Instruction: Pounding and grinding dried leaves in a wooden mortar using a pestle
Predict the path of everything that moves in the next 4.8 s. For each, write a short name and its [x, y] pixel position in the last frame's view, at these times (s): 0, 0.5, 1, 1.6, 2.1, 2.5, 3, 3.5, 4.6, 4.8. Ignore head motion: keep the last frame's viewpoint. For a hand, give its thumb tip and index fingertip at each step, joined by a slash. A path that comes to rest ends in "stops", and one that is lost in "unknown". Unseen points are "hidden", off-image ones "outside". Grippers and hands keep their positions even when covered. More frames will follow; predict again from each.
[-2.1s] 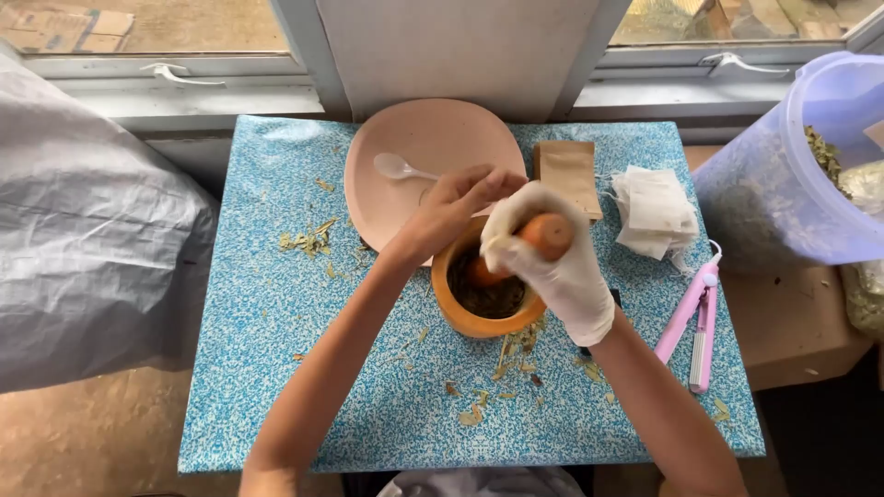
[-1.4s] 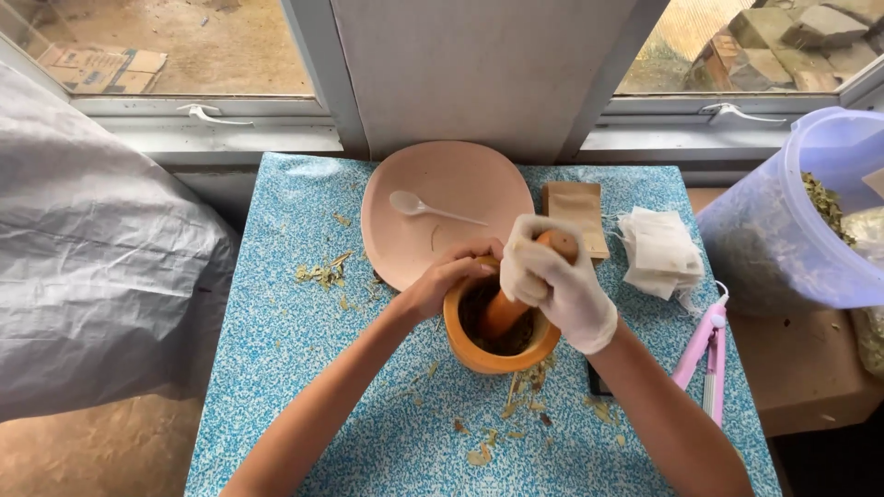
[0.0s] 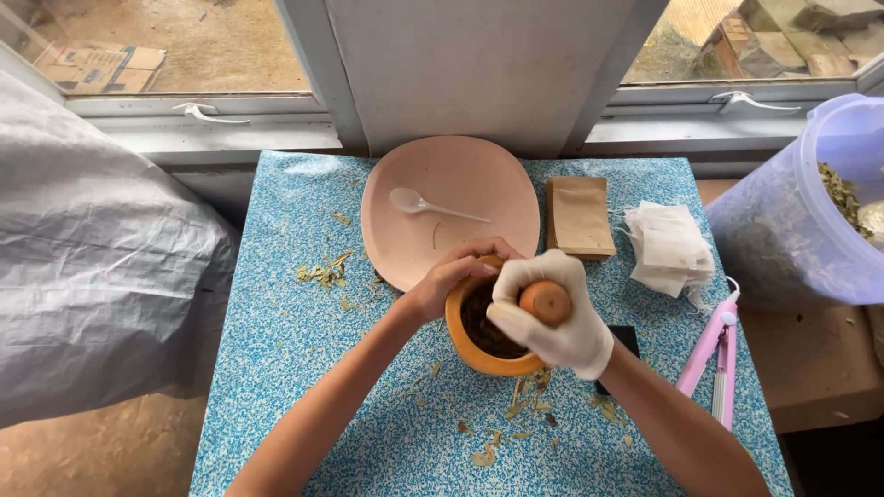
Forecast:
wooden pestle: [528, 309] [531, 280] [534, 286] [529, 298] [531, 288] [528, 286] [527, 301] [530, 288] [522, 290] [532, 291]
right hand: [485, 305]/[505, 326] [504, 248]/[525, 270] [498, 257]/[512, 288] [497, 261]/[521, 293] [501, 275]/[513, 303] [501, 259]/[516, 288] [478, 298]/[494, 311] [499, 255]/[515, 285] [477, 276]/[504, 301] [492, 280]/[507, 302]

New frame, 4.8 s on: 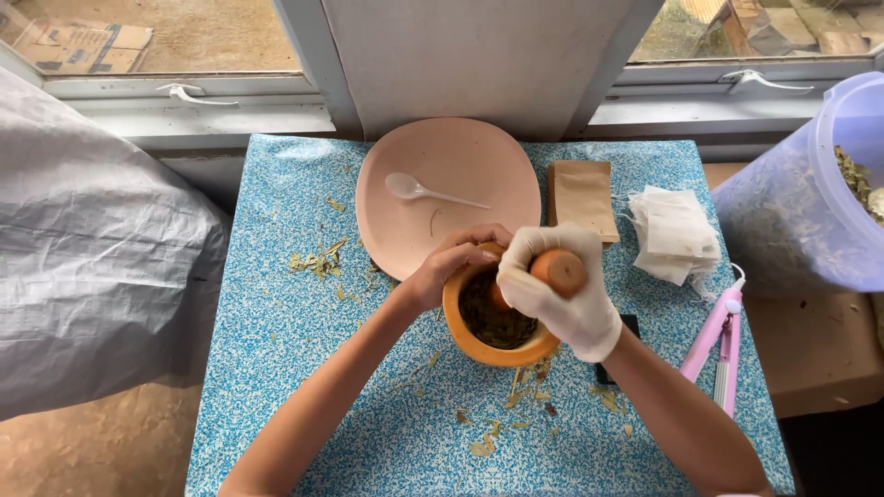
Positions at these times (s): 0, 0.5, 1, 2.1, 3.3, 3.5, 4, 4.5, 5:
wooden pestle: [533, 283] [525, 297] [522, 310] [543, 282] [537, 310] [526, 294] [521, 302] [531, 293] [534, 290]
right hand: [492, 272]/[507, 295] [479, 289]/[510, 308] [470, 303]/[499, 326] [503, 264]/[523, 298] [493, 331]/[522, 346] [486, 285]/[503, 307] [480, 302]/[493, 312] [482, 300]/[505, 317] [494, 289]/[503, 301]

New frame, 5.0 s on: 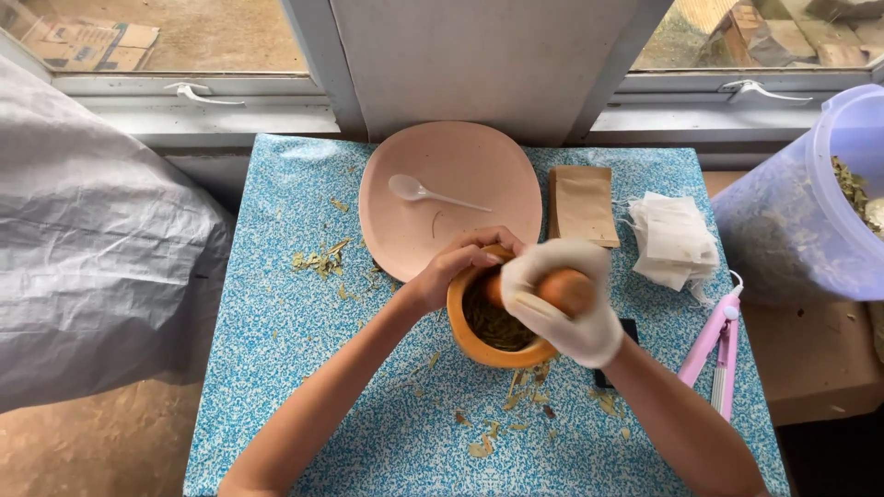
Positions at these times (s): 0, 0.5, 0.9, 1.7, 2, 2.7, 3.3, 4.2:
wooden pestle: [535, 290] [551, 308] [535, 286] [541, 318] [525, 300] [560, 316] [574, 304] [537, 310]
right hand: [496, 289]/[504, 301] [509, 300]/[539, 328] [496, 281]/[507, 296] [492, 345]/[522, 353] [481, 300]/[495, 312] [525, 321]/[550, 337] [536, 307]/[556, 328] [502, 316]/[516, 327]

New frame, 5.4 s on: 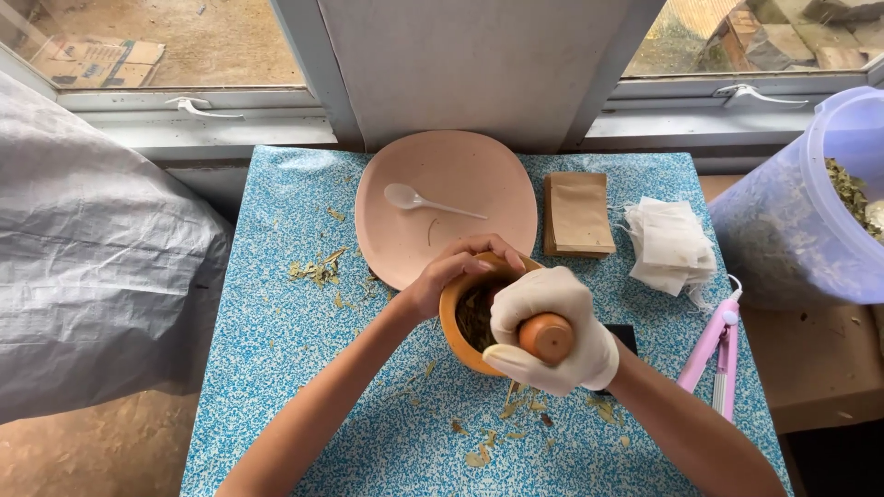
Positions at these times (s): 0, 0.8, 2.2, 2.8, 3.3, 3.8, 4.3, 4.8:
wooden pestle: [528, 322] [531, 297] [537, 302] [542, 318] [525, 303] [524, 297] [520, 303] [532, 292]
right hand: [477, 350]/[513, 357] [489, 299]/[509, 313] [498, 314]/[514, 329] [493, 320]/[515, 339] [476, 302]/[492, 320] [481, 278]/[511, 303] [474, 299]/[499, 318] [491, 278]/[513, 298]

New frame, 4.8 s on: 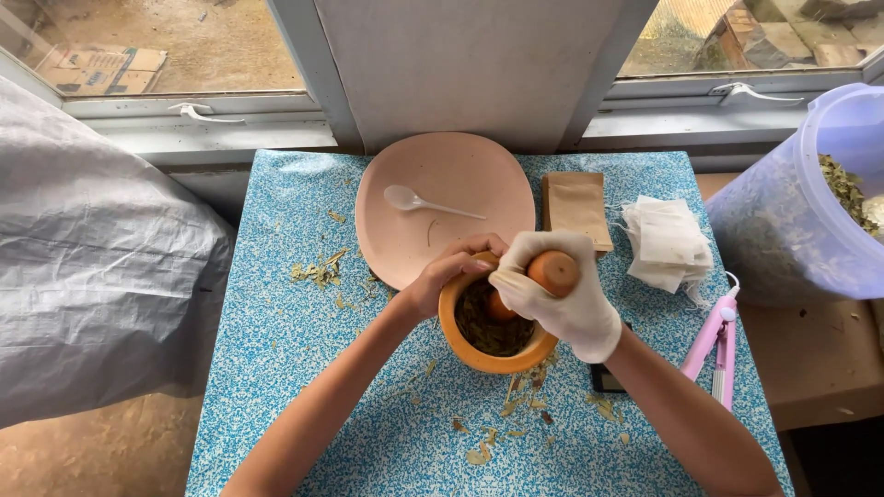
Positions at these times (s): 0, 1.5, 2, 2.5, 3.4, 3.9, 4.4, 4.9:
wooden pestle: [529, 289] [514, 309] [524, 292] [522, 298] [512, 305] [520, 293] [526, 283] [523, 299]
right hand: [489, 276]/[511, 295] [463, 305]/[489, 322] [476, 277]/[505, 300] [476, 276]/[508, 300] [461, 304]/[488, 320] [478, 281]/[501, 301] [490, 276]/[514, 293] [478, 292]/[496, 310]

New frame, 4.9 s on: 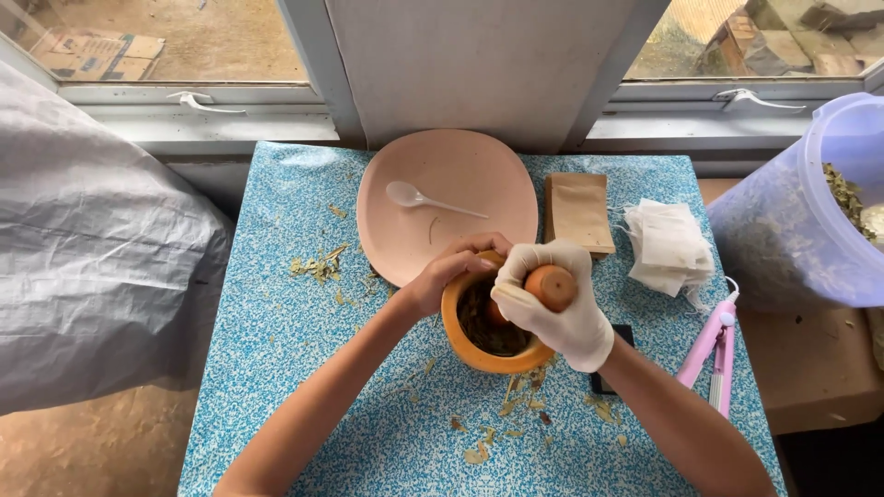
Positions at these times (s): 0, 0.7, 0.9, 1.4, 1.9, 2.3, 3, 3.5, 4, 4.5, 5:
wooden pestle: [529, 298] [538, 303] [523, 301] [515, 306] [529, 283] [505, 325] [520, 311] [531, 285] [531, 286] [522, 297] [516, 305]
right hand: [484, 290]/[501, 309] [533, 294]/[554, 325] [472, 301]/[490, 309] [463, 314]/[492, 320] [496, 263]/[512, 285] [458, 365]/[485, 356] [465, 308]/[488, 320] [500, 238]/[521, 267] [492, 250]/[512, 280] [466, 291]/[495, 306] [462, 304]/[483, 312]

